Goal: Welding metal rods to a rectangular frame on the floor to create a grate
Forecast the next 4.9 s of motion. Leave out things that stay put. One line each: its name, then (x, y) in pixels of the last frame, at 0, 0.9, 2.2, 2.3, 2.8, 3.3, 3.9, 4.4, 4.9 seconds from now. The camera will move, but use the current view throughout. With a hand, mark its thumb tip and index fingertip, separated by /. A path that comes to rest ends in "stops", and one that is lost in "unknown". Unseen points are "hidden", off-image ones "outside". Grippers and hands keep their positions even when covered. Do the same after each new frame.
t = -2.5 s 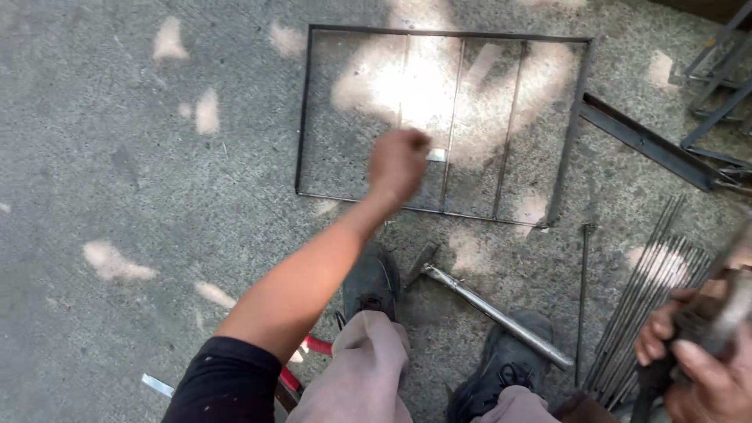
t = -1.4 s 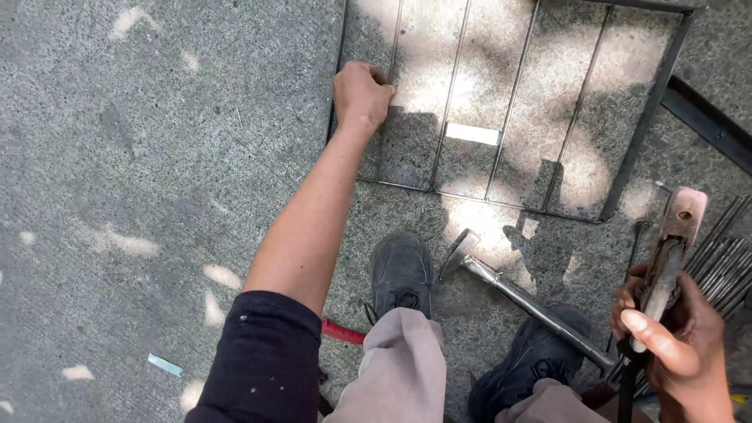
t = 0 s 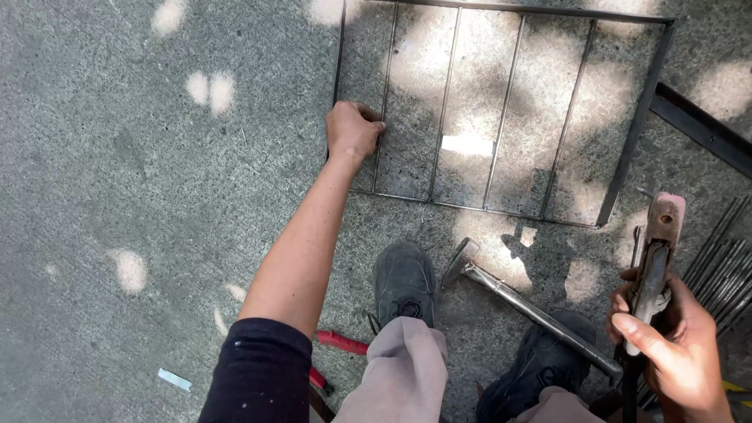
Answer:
welding electrode holder: (652, 282) (645, 283) (635, 285) (632, 284) (626, 284) (627, 290) (639, 290) (639, 294) (579, 282)
left hand: (377, 129)/(376, 122) (371, 185)/(370, 184) (377, 158)/(372, 151) (378, 159)/(373, 151) (373, 154)/(371, 153) (390, 153)/(378, 159) (376, 154)/(373, 162) (380, 156)/(372, 156) (437, 159)/(428, 171)
right hand: (622, 321)/(625, 280) (614, 326)/(622, 278) (607, 328)/(612, 280) (602, 324)/(611, 278) (598, 325)/(606, 277) (600, 332)/(607, 282) (610, 332)/(617, 284) (609, 336)/(619, 287) (550, 327)/(561, 289)

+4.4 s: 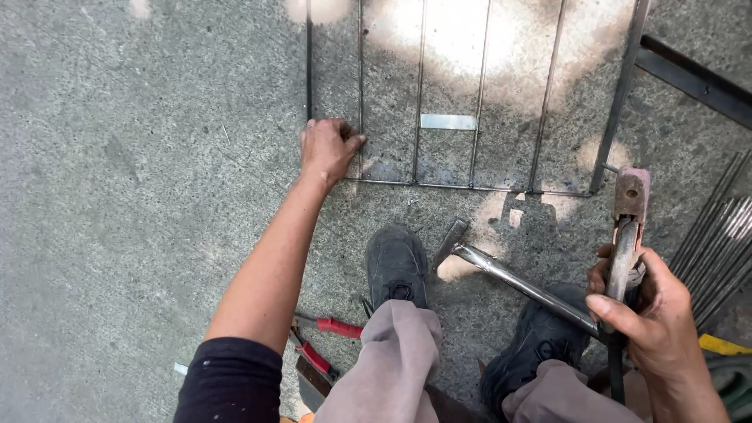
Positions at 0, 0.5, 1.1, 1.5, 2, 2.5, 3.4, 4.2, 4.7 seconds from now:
welding electrode holder: (623, 258) (564, 252) (532, 245) (496, 236) (478, 226) (480, 224) (497, 223) (506, 223) (516, 223)
thin metal rod: (419, 85) (419, 85) (427, 89) (428, 92) (434, 93) (432, 92) (389, 82) (401, 87) (425, 87)
left hand: (361, 140)/(352, 141) (417, 139)/(408, 151) (419, 141)/(413, 140) (434, 86)/(422, 104) (429, 84)/(425, 81) (426, 83)/(432, 87) (378, 57)/(385, 48) (404, 79)/(404, 81) (421, 93)/(424, 94)
right hand: (594, 302)/(603, 253) (537, 298)/(547, 260) (510, 292)/(527, 259) (480, 285)/(499, 256) (466, 271)/(480, 245) (469, 268)/(483, 240) (479, 273)/(492, 246) (487, 278)/(499, 233) (495, 273)/(508, 245)

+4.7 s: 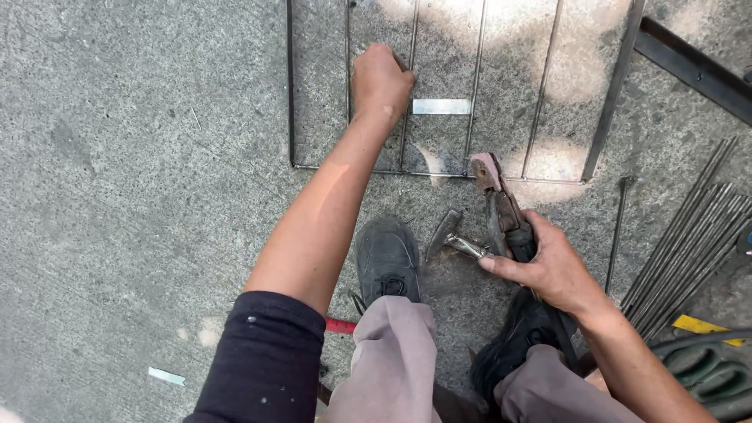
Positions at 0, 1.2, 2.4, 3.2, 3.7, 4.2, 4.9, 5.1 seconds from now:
welding electrode holder: (506, 215) (521, 211) (459, 209) (446, 204) stops
left hand: (405, 79)/(409, 80) (407, 73)/(405, 75) (394, 63)/(409, 65) (402, 58)/(416, 66) (402, 61)/(416, 68) (399, 57)/(412, 54) (399, 66)/(412, 66) (400, 59)/(414, 66)
right hand: (487, 267)/(497, 237) (502, 263)/(510, 225) (450, 255)/(468, 227) (437, 249)/(459, 225) stops

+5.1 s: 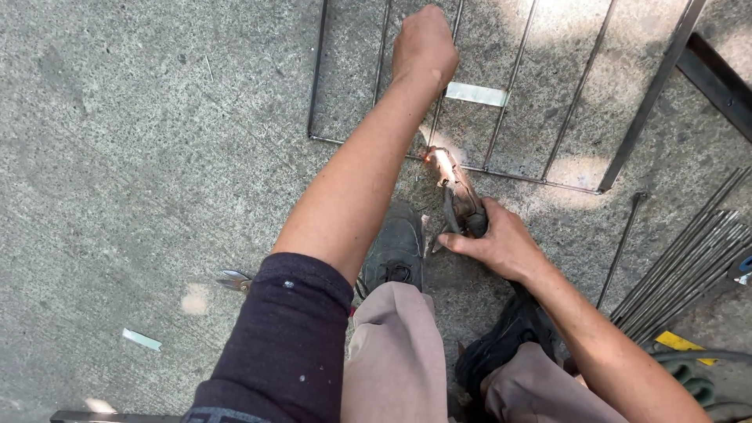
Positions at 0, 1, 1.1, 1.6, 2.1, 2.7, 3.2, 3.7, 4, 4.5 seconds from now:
welding electrode holder: (463, 197) (475, 200) (483, 212) (545, 212) (542, 211) (534, 210) (533, 210) (535, 207) (531, 225) (546, 224)
thin metal rod: (382, 52) (382, 52) (382, 52) (382, 52) (382, 52) (382, 52) (382, 52) (382, 52) (399, 28) (425, 39)
thin metal rod: (449, 61) (462, 40) (467, 33) stops
small flat metal spacer strip: (477, 94) (477, 94) (477, 94) (481, 90) (466, 80) (420, 69) (423, 69) (424, 63) (427, 78) (427, 78)
left hand: (432, 42)/(445, 51) (430, 55)/(440, 59) (433, 53)/(433, 57) (447, 88)/(432, 102) (423, 80)/(419, 85) (378, 66)/(366, 67) (379, 59)/(376, 61) (381, 56)/(377, 59) (382, 33)/(379, 34) (407, 12)/(389, 16)
right hand: (446, 244)/(468, 219) (460, 251)/(485, 220) (469, 260)/(492, 230) (514, 259)/(542, 226) (511, 258)/(538, 227) (503, 255)/(529, 231) (501, 253)/(528, 230) (504, 253)/(532, 229) (526, 259)/(519, 238) (535, 270)/(530, 233)

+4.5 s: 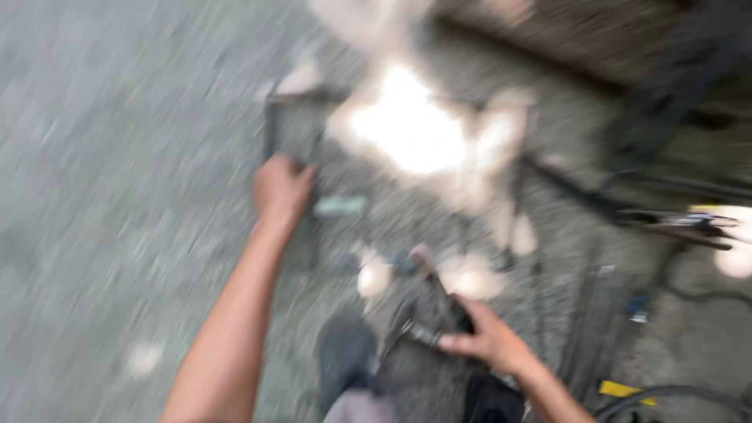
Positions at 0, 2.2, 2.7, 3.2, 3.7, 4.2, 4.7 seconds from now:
welding electrode holder: (447, 300) hidden hidden (606, 359) outside outside outside

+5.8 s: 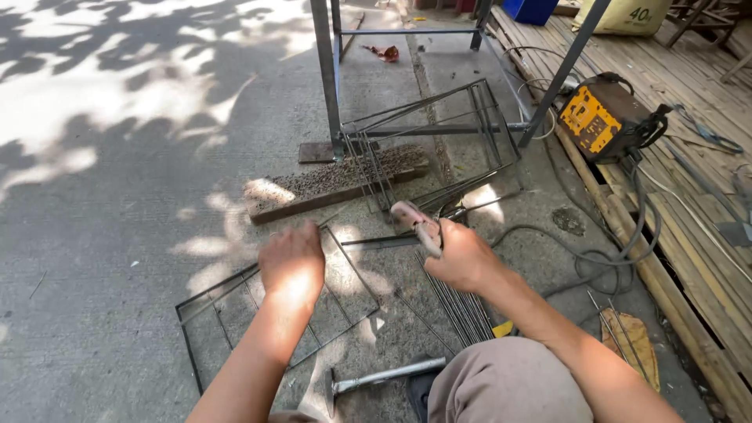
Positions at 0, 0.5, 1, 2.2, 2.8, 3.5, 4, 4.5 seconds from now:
welding electrode holder: (425, 231) (406, 227) (413, 228) (410, 263) (407, 261) (418, 291) (517, 282) (519, 315)
thin metal rod: (229, 343) (229, 343) (229, 343) (229, 343) (229, 343) (229, 343) (205, 323) (205, 331)
long welding electrode: (249, 275) (254, 256) (305, 209) (229, 249) (237, 241) (300, 279) (412, 284) (405, 325)
left hand: (311, 236)/(308, 240) (318, 235)/(319, 247) (296, 232)/(301, 233) (297, 236)/(297, 233) (300, 239)/(299, 236) (278, 289)/(266, 278) (213, 340)/(208, 342) (225, 342)/(211, 353)
right hand: (429, 261)/(439, 238) (402, 257)/(414, 227) (417, 261)/(431, 211) (401, 272)/(403, 265) (407, 268)/(401, 262) (435, 334)/(411, 300) (519, 288)/(508, 295) (516, 284)/(514, 298)

